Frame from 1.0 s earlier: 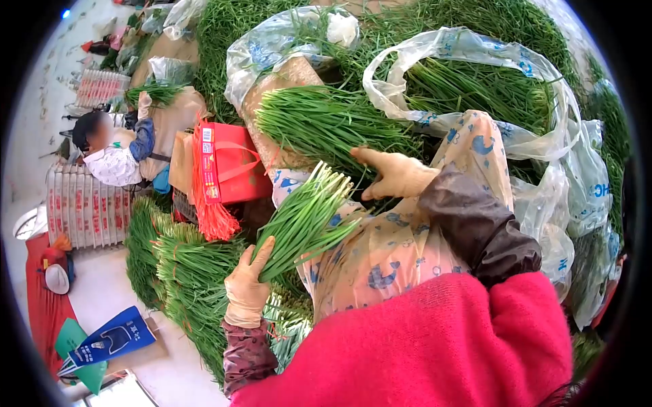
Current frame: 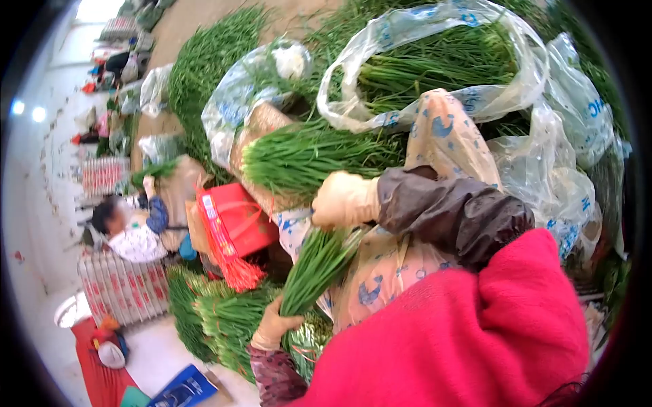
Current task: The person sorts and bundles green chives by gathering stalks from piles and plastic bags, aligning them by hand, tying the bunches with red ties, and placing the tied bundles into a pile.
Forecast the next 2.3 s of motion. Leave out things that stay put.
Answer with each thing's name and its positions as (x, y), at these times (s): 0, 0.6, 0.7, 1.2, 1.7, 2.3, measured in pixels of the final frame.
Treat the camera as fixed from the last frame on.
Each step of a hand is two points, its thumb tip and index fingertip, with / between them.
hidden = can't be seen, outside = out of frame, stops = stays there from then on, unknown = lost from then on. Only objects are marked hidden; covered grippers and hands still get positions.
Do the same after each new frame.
bunch of green chives: (316, 265) (310, 253) (310, 248) (297, 245) (302, 242) (328, 240)
left hand: (304, 319)/(299, 293) (301, 318)/(312, 301) (304, 313)/(316, 296) (308, 303)/(328, 283) (321, 304)/(328, 272) (351, 294)/(340, 268)
right hand: (335, 225)/(332, 220) (376, 196)/(358, 180) (345, 205)/(322, 185) (337, 155)/(338, 154) (317, 204)/(289, 165) (326, 200)/(295, 167)

